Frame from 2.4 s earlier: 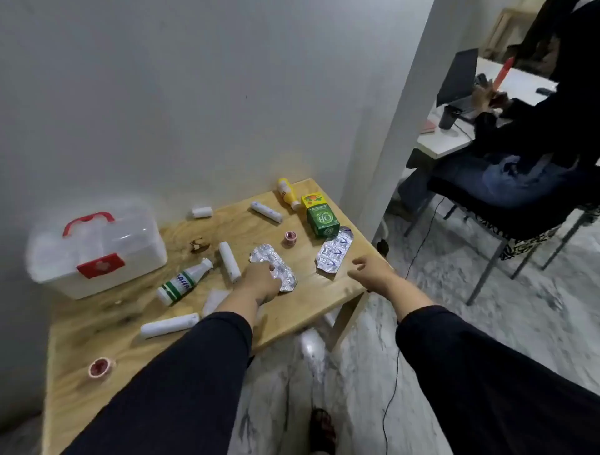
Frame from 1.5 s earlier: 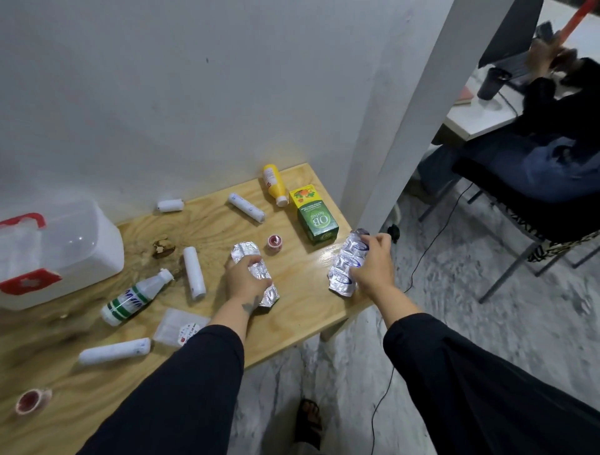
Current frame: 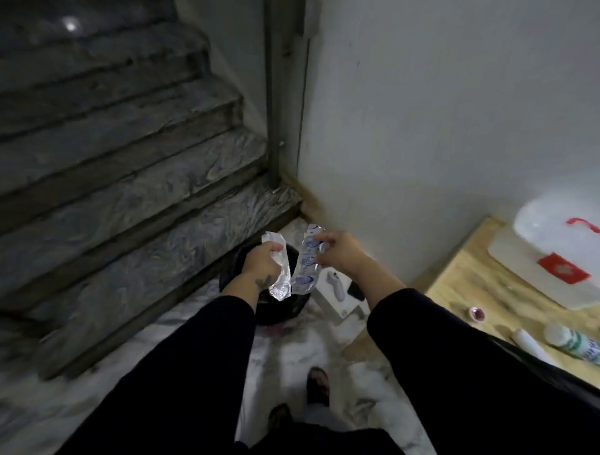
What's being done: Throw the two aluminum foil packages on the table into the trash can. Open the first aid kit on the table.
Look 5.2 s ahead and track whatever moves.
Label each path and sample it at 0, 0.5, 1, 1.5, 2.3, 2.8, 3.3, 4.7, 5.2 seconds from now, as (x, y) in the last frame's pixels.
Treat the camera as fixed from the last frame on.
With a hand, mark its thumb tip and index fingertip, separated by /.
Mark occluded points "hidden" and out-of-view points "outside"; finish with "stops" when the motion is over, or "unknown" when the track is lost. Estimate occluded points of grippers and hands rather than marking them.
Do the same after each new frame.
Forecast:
crumpled silver foil package: (277, 265) (251, 268) (264, 276) hidden hidden hidden hidden hidden hidden
silver foil package with blue print: (308, 260) (268, 261) (278, 276) hidden hidden hidden hidden hidden hidden
white first aid kit with red handle: (558, 249) (558, 249) (558, 249) (558, 249) (558, 249) (556, 247) (556, 248) (566, 248) (575, 253)
left hand: (275, 268)/(281, 251) (255, 265)/(254, 255) (265, 261)/(261, 256) (355, 244)/(351, 238) (543, 253)/(578, 221) (534, 243)/(580, 222) (532, 244)/(583, 224) outside outside
right hand: (322, 260)/(317, 242) (273, 260)/(268, 252) (283, 264)/(283, 255) (378, 257)/(379, 238) (570, 271)/(593, 237) (550, 278)/(575, 245) (547, 285)/(577, 248) outside outside

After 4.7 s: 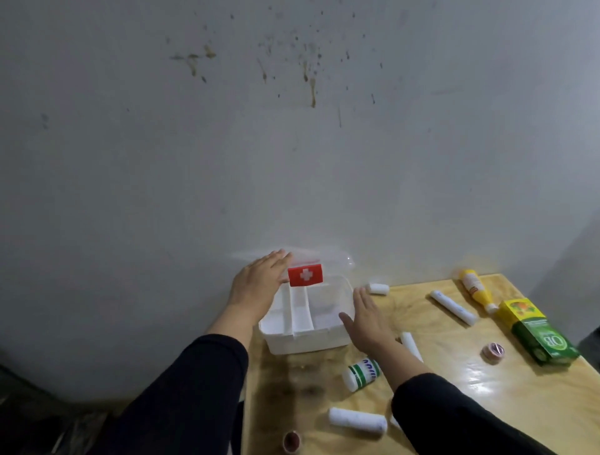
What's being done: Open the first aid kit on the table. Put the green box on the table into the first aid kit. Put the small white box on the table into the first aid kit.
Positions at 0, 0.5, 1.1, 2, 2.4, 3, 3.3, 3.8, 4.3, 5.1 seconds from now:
green and yellow box: (538, 331) (538, 331) (538, 331) (550, 329) (541, 276) (378, 289) (340, 301) (322, 318) (325, 327) (325, 327)
small translucent white box: (421, 422) (421, 422) (421, 422) (421, 422) (421, 422) (421, 422) (421, 422) (421, 422) (421, 422) (410, 384)
left hand: (285, 268)/(289, 241) (287, 247)/(291, 221) (402, 333)/(401, 321) (493, 344)/(480, 333) (483, 306)/(469, 298) (341, 326)/(318, 299) (319, 330)/(294, 301) (315, 331)/(291, 302) (312, 331)/(288, 304) (315, 334)/(291, 306)
right hand: (341, 310)/(359, 286) (350, 316)/(360, 294) (459, 351)/(465, 341) (561, 353)/(571, 337) (566, 293)/(563, 270) (394, 293)/(385, 266) (351, 308)/(340, 283) (331, 321)/(319, 303) (383, 340)/(376, 329) (418, 411)/(415, 376)

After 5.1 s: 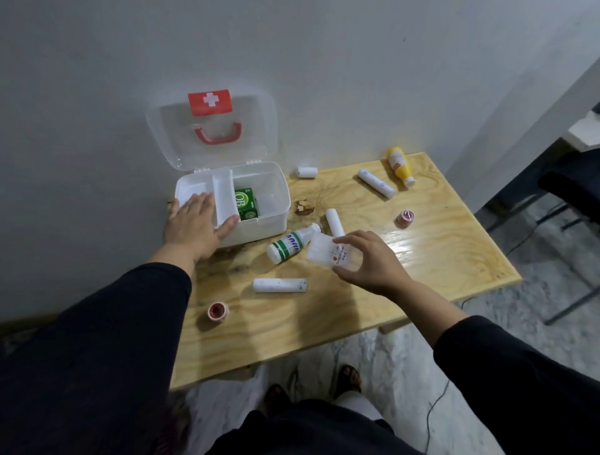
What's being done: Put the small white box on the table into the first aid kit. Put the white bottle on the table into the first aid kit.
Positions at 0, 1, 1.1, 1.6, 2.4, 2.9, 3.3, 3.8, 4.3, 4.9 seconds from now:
small translucent white box: (330, 251) (247, 194) stops
white bottle with green label: (292, 244) (292, 244) (292, 244) (292, 244) (298, 238) (312, 196) (281, 151) (266, 193) (264, 185) (264, 185)
left hand: (235, 216)/(208, 192) (235, 213)/(209, 188) (234, 212)/(209, 188) (233, 212)/(206, 189) (233, 214)/(208, 190) (234, 212)/(208, 188) (235, 212)/(209, 187) (233, 210)/(209, 187) (261, 166)/(250, 151) (372, 178)/(363, 175)
right hand: (334, 269)/(334, 243) (237, 202)/(239, 181) (232, 199)/(235, 179) (272, 178)/(268, 173) (324, 227)/(313, 218) (322, 177)/(314, 164) (289, 127)/(282, 110) (267, 175)/(258, 165) (296, 177)/(290, 168) (416, 174)/(414, 164)

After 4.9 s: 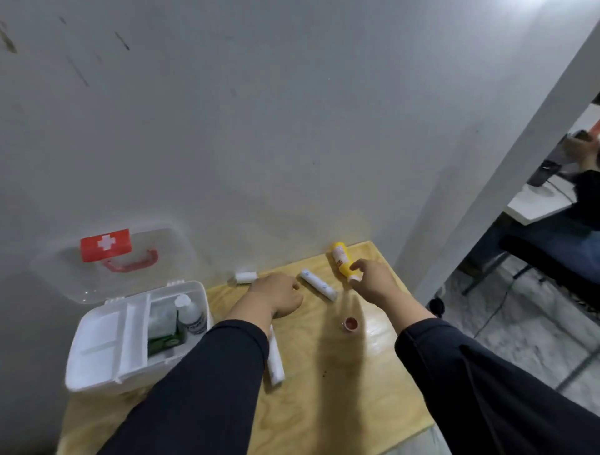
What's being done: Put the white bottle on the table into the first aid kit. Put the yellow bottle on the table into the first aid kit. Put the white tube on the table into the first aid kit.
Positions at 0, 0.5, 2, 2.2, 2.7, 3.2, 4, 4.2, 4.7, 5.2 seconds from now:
yellow bottle with white cap: (344, 260) (348, 254) (184, 326) (189, 325) stops
white tube roll: (275, 358) (275, 358) hidden hidden hidden (268, 343) (191, 404) (182, 384) (154, 314) (160, 325)
white tube roll: (195, 445) (195, 445) (195, 445) (195, 445) (195, 445) (195, 445) (190, 425) (180, 401) (145, 331) (148, 337)
left hand: (303, 293)/(299, 284) (314, 295)/(307, 288) (167, 343)/(148, 311) (167, 343)/(148, 311) (167, 343)/(147, 311) (168, 343)/(149, 312) (160, 354)/(128, 319) stops
right hand: (353, 280)/(352, 266) (358, 266)/(358, 255) (178, 319)/(172, 306) (186, 315)/(179, 303) (200, 308)/(202, 298) (257, 350)/(256, 340) (176, 437)/(184, 419) (166, 418)/(176, 380) (133, 323)/(143, 283) (150, 342)/(154, 312)

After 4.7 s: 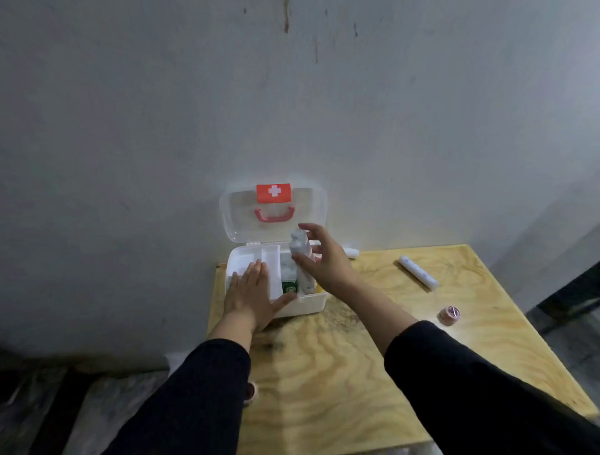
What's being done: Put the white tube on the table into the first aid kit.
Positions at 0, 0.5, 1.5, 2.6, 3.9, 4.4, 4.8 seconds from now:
white tube roll: (303, 253) (292, 268) (291, 278) stops
white tube roll: (301, 263) (287, 273) hidden hidden hidden hidden hidden
white tube roll with blue print: (418, 272) (418, 272) (418, 272) (418, 272) (323, 231) (273, 258) (271, 264)
short white roll: (351, 253) (351, 253) (351, 253) (405, 242) (327, 215) (279, 247) (253, 264)
left hand: (293, 289)/(262, 258) (294, 291)/(262, 259) (367, 255)/(358, 248) (381, 272)/(365, 271) (285, 261)/(268, 239) (262, 297)/(226, 262) (249, 297)/(236, 271)
right hand: (292, 254)/(299, 226) (288, 279)/(290, 256) (400, 243)/(391, 239) (406, 252)/(401, 247) (323, 234)/(322, 217) (268, 263)/(276, 250) (261, 267)/(251, 262)

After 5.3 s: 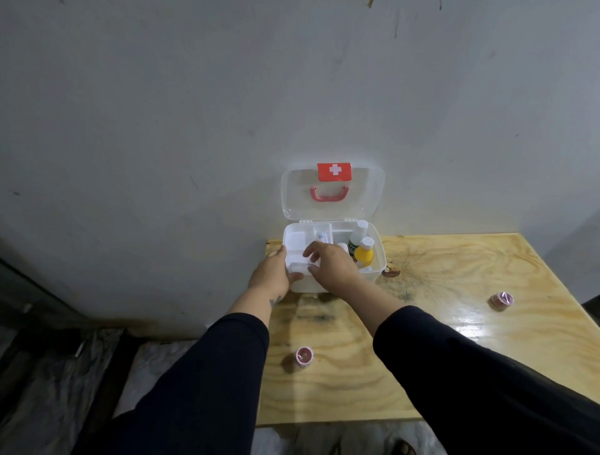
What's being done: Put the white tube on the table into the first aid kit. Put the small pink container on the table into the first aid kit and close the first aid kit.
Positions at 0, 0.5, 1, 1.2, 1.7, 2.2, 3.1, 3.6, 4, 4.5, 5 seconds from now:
short white roll: (306, 253) (301, 265) stops
small pink round container: (304, 356) (305, 358) (379, 316) (440, 301) (526, 298) (509, 294) (328, 224) (295, 226) (306, 236) stops
small pink round container: (502, 300) (502, 300) (502, 300) (502, 300) (505, 300) (496, 298) (321, 232) (291, 233) stops
left hand: (303, 271)/(283, 242) (300, 270)/(284, 244) (338, 257)/(332, 236) (396, 258)/(389, 242) (479, 301)/(464, 287) (471, 299)/(456, 288) (312, 258)/(292, 229) (314, 271)/(291, 237) (312, 270)/(288, 238) (315, 271)/(289, 237) (309, 174)/(301, 150)
right hand: (311, 264)/(306, 253) (293, 366)/(291, 346) (371, 317)/(368, 309) (433, 303)/(428, 296) (521, 296)/(513, 290) (499, 297)/(492, 289) (320, 227)/(317, 217) (294, 233)/(289, 222) (304, 241)/(297, 234) (303, 244)/(300, 227) (346, 187)/(359, 159)

